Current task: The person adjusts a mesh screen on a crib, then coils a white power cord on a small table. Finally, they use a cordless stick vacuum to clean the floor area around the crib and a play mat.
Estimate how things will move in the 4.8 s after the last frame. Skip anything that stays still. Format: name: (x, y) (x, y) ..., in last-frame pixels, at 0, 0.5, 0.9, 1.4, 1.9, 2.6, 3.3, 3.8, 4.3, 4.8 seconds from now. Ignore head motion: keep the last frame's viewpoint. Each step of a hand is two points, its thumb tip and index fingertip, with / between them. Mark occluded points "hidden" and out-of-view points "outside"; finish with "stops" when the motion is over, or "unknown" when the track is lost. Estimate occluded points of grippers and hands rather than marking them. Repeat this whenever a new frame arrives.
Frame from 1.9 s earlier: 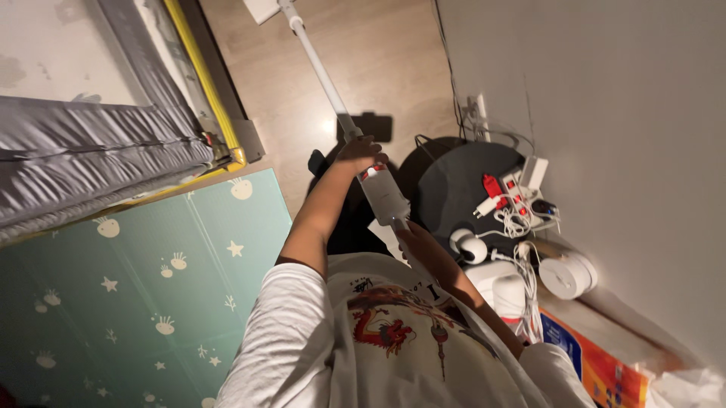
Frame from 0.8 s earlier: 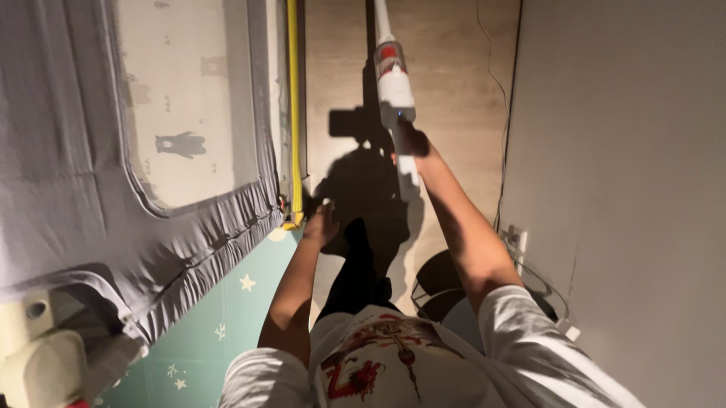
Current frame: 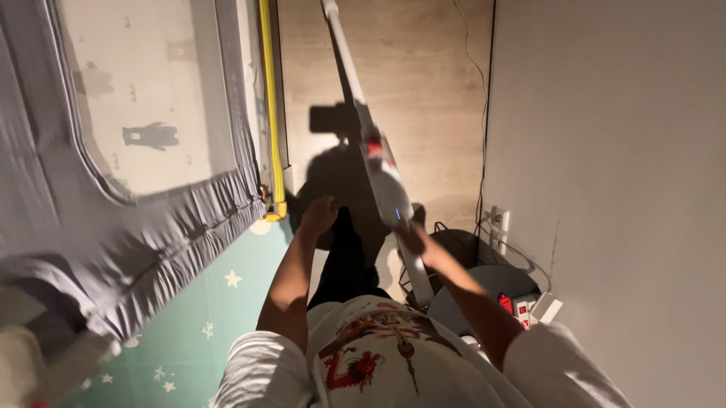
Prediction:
white cordless stick vacuum: (375, 153) (339, 159) (358, 247) (353, 315) (344, 397) (361, 345) (404, 306) (390, 349) (444, 234) (417, 254)
left hand: (338, 207)/(335, 194) (330, 266)/(324, 253) (334, 309)/(329, 295) (357, 319)/(351, 299) outside/(351, 396) (355, 389)/(354, 370) (342, 372)/(345, 360) (341, 355)/(342, 351) (373, 313)/(373, 304) (371, 293)/(372, 288)
right hand: (389, 230)/(391, 230) (350, 222)/(349, 226) (377, 305)/(379, 304) (369, 389)/(369, 388) outside (354, 393)/(350, 395) (383, 338)/(377, 342) outside (426, 283)/(422, 287) (401, 324)/(397, 323)

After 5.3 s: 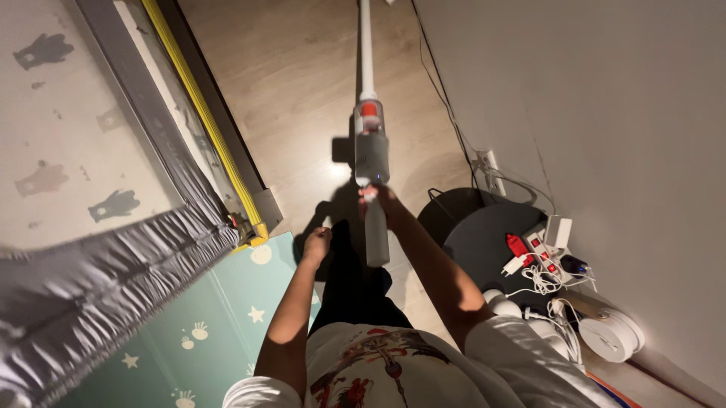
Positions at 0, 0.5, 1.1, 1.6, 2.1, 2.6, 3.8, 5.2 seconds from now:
white cordless stick vacuum: (370, 116) (356, 46) (368, 148) (364, 276) (346, 340) (342, 310) (286, 403) outside
left hand: (332, 229)/(333, 229) (327, 198)/(328, 202) (348, 195)/(347, 186) (353, 291)/(353, 276) (334, 351)/(337, 333) (272, 328)/(277, 316) (290, 376)/(295, 344) outside/(293, 397)
right hand: (362, 192)/(366, 194) (360, 115)/(357, 121) (363, 218)/(360, 221) (345, 349)/(342, 347) (316, 396)/(306, 401) (311, 345)/(298, 351) outside outside

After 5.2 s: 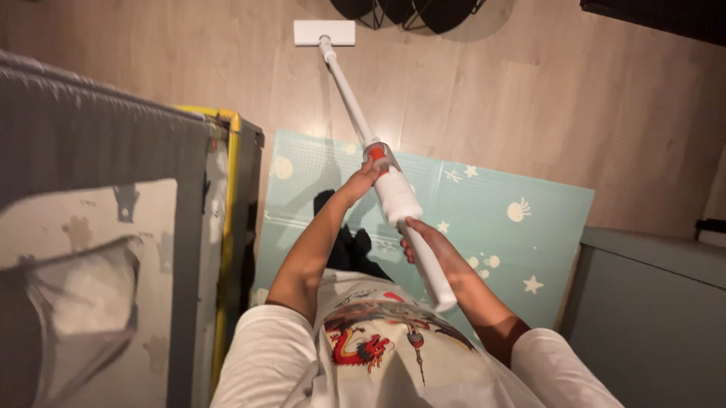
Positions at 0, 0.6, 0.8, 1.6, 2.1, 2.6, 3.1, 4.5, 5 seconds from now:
white cordless stick vacuum: (380, 159) (356, 56) (353, 57) (368, 200) (413, 278) (430, 198) (442, 137) (566, 112) (609, 71)
left hand: (378, 166)/(371, 156) (319, 154)/(324, 156) (317, 153)/(322, 153) (373, 211)/(370, 212) (423, 283)/(416, 287) (414, 210)/(412, 204) (380, 182)/(380, 182) (460, 132)/(456, 132) (478, 129)/(473, 131)
right hand: (409, 220)/(402, 230) (362, 111)/(351, 126) (356, 114)/(345, 128) (379, 269)/(372, 281) (423, 360)/(412, 371) (428, 260)/(412, 266) (440, 193)/(421, 205) (556, 167)/(540, 177) (591, 124)/(575, 137)

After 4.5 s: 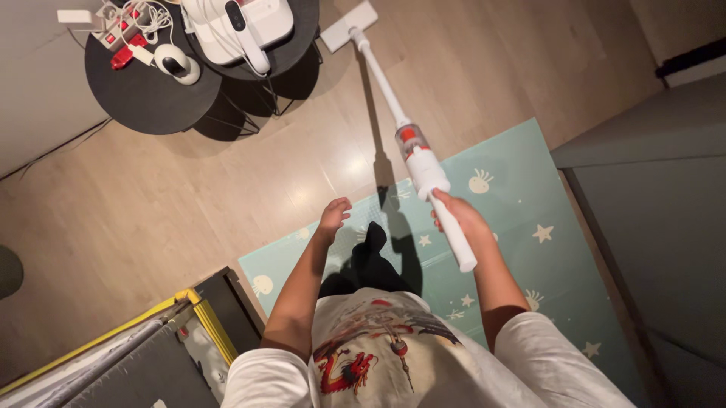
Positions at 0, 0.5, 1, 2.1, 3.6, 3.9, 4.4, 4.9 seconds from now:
white cordless stick vacuum: (410, 138) (420, 79) (450, 155) (455, 141) (506, 35) (500, 50) (573, 21) (533, 88)
left hand: (347, 201)/(349, 198) (362, 186)/(363, 185) (426, 189)/(422, 179) (395, 153)/(394, 155) (445, 49)/(427, 64) (467, 68)/(462, 80) (461, 54)/(449, 71) (471, 101)/(466, 108)
right hand: (434, 189)/(430, 202) (439, 130)/(436, 146) (466, 223)/(458, 236) (445, 200)/(431, 209) (475, 75)/(448, 84) (480, 66)/(458, 63) (532, 55)/(517, 55) (492, 120)/(470, 117)

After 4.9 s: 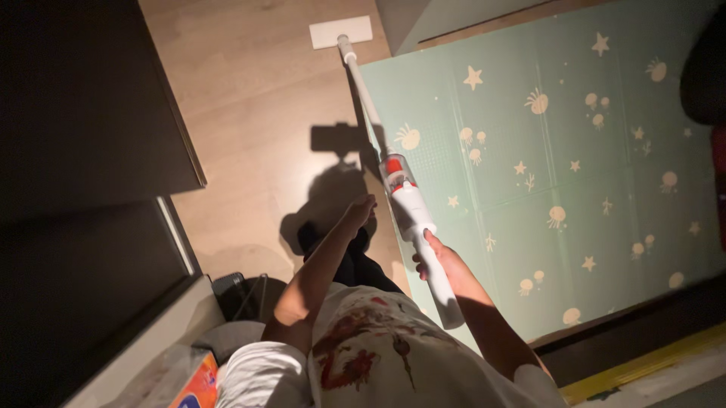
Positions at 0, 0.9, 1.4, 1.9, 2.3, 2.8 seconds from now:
white cordless stick vacuum: (396, 171) (346, 82) (389, 210) (428, 289) (448, 203) (448, 254)
left hand: (373, 198)/(376, 201) (331, 161)/(333, 169) (380, 227)/(401, 209) (421, 299)/(406, 276) (420, 245)/(416, 225) (409, 291)/(396, 287)
right hand: (428, 232)/(415, 245) (364, 142)/(353, 155) (397, 298)/(397, 283) (414, 385)/(412, 375) (420, 260)/(409, 257) (418, 317)/(405, 317)

